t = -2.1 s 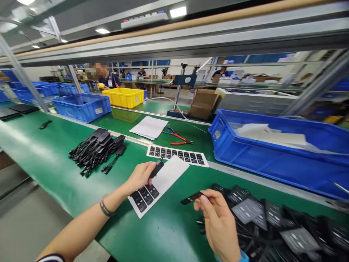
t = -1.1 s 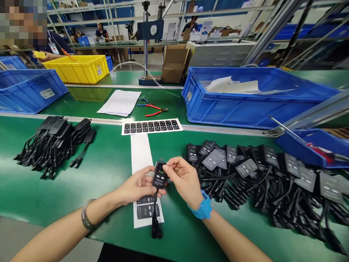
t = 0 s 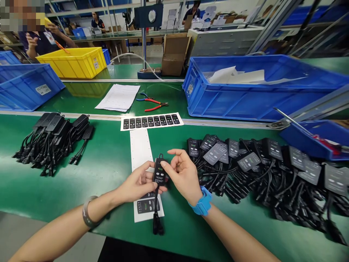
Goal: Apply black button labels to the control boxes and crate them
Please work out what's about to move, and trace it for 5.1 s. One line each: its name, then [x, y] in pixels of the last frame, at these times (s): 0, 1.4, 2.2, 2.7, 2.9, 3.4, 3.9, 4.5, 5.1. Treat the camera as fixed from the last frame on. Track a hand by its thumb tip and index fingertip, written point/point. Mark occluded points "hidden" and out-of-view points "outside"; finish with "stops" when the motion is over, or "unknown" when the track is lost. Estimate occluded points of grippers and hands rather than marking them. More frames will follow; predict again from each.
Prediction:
black control box with cables: [160, 173] hidden [193, 148] stops
black control box with cables: [88, 132] [88, 132] [88, 132] [88, 132] [88, 132] [108, 139] [135, 148] [158, 171] [160, 171]
black button label: [160, 174] hidden [193, 148] stops
black button label: [130, 164] [130, 164] [130, 164] [148, 180] [149, 185] [154, 169] [162, 168] [159, 171] [160, 171]
black button label: [146, 195] [146, 195] [146, 195] [140, 193] [143, 194] [114, 153] stops
black button label: [147, 206] [147, 206] [147, 206] [134, 205] [136, 205] [106, 155] stops
white label backing strip: [143, 165] [146, 174] [155, 164] [154, 169] [155, 170] [135, 146] stops
left hand: [163, 183]/[160, 171] [150, 171]/[150, 153] [146, 159]/[143, 155] [149, 167]/[148, 156] [150, 166]/[147, 154] [100, 136]/[94, 127] [143, 153]/[140, 149] [161, 185]/[162, 166] [163, 183]/[163, 168]
right hand: [162, 162]/[167, 154] [185, 153]/[184, 139] [149, 173]/[152, 165] [152, 175]/[142, 171] [151, 176]/[146, 179] [164, 170]/[163, 174] [167, 161]/[168, 161] [162, 161]/[165, 161] [162, 162]/[167, 163]

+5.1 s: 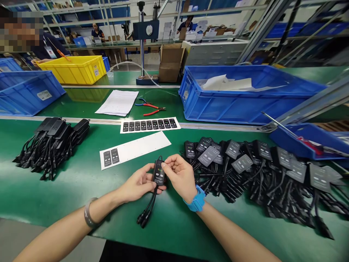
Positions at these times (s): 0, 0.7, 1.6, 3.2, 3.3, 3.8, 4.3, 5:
black control box with cables: [159, 172] [153, 168] [190, 150] stops
black button label: [159, 172] [153, 168] [190, 150] stops
black button label: [115, 156] [115, 156] [116, 165] [143, 185] [145, 182] [144, 182] [148, 178] [153, 173]
black button label: [107, 158] [107, 158] [109, 170] [131, 172] stops
white label backing strip: [135, 149] [135, 149] [133, 150] [146, 150] stops
pile of plain black control boxes: [50, 144] [50, 144] [50, 144] [50, 144] [50, 144] [56, 148] [83, 147] [84, 148]
left hand: [162, 184]/[162, 170] [155, 169]/[154, 163] [125, 157]/[123, 145] [108, 132]/[97, 122] [85, 124]/[69, 117] [27, 124]/[43, 131] [65, 128]/[66, 131] [94, 135]/[89, 127]
right hand: [161, 163]/[166, 165] [156, 172]/[153, 154] [198, 150]/[196, 138] [153, 183]/[151, 187] [155, 179]/[154, 182] [154, 177]/[154, 183] unknown

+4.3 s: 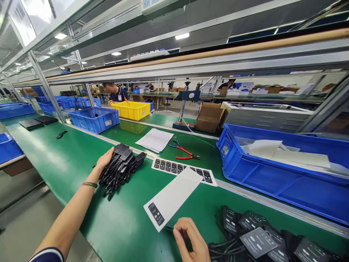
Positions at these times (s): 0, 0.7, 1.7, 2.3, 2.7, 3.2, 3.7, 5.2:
black control box with cables: hidden [134, 155] [188, 231] [188, 232] [188, 234] [178, 222] [190, 212] [229, 220]
black button label: [175, 227] [181, 223] [190, 228] [189, 230] [189, 232] [180, 221] [191, 213] [229, 220]
black button label: [156, 213] [156, 213] [156, 213] [156, 213] [156, 213] [156, 213] hidden [176, 231]
left hand: [116, 149]/[114, 150] [137, 163]/[134, 155] [192, 247]/[189, 227] [194, 243]/[192, 228] [194, 246]/[189, 230] [186, 226]/[181, 217] [177, 217]/[174, 194] [138, 164]/[133, 156]

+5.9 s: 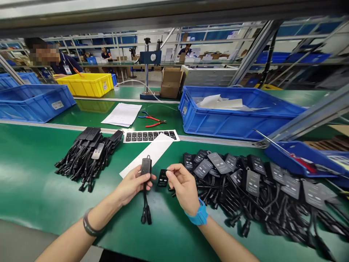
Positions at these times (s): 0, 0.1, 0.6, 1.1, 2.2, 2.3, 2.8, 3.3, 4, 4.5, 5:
black control box with cables: [146, 168] [151, 172] [158, 180] [159, 181] [154, 175] [154, 175] hidden hidden hidden hidden hidden
black button label: [163, 178] [164, 177] [160, 180] [159, 180] [154, 175] [155, 175] hidden hidden hidden hidden hidden
bunch of labelled black control boxes: hidden hidden hidden hidden hidden hidden hidden [188, 183] [188, 185] [177, 189] [170, 186]
left hand: [153, 175]/[152, 168] [157, 182]/[155, 170] [163, 194]/[163, 176] [164, 195]/[164, 176] [156, 177]/[155, 169] [152, 175]/[154, 165] [136, 166]/[139, 152] unknown
right hand: [167, 171]/[167, 172] [167, 169]/[168, 171] [161, 171]/[163, 172] [161, 173]/[163, 172] [154, 183]/[155, 162] [154, 184]/[158, 158] [187, 157]/[188, 148] [153, 150]/[152, 147] [173, 177]/[174, 163] [188, 186]/[192, 176] [166, 171]/[165, 162]

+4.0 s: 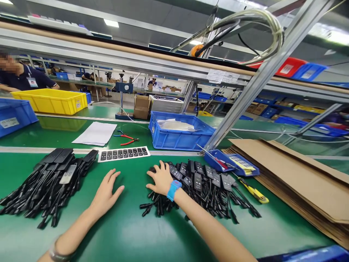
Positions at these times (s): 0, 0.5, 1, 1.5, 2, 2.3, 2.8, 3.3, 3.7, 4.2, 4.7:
bunch of labelled black control boxes: [157, 191] [149, 197] [143, 196] [137, 206] [141, 213] [144, 213] [143, 211] [145, 211] [143, 215] stops
left hand: [123, 185]/[122, 174] [139, 194]/[139, 178] [138, 200]/[136, 190] [134, 209]/[134, 203] [133, 216]/[139, 202] [135, 219]/[144, 200] [137, 222]/[146, 194] [136, 222]/[146, 189] [132, 230]/[145, 193] [133, 231]/[144, 191] [131, 230]/[141, 186]
right hand: [146, 187]/[146, 175] [157, 192]/[160, 184] [140, 183]/[138, 175] [147, 203]/[136, 193] [152, 192]/[146, 186] [169, 183]/[166, 174] [159, 179]/[161, 175] [171, 187]/[176, 178] [169, 190]/[159, 176] [170, 178]/[173, 172] [155, 198]/[143, 182]

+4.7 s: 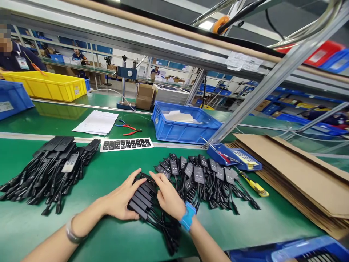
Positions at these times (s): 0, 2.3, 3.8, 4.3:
bunch of labelled black control boxes: [147, 203] outside hidden hidden
bunch of labelled black control boxes: hidden [179, 174] [147, 175] [140, 192]
left hand: [136, 218]/[146, 177] [134, 180]/[139, 170] [137, 178]/[139, 163] [138, 199]/[136, 192]
right hand: [159, 189]/[148, 173] outside [157, 183]/[147, 170] [139, 187]/[136, 169]

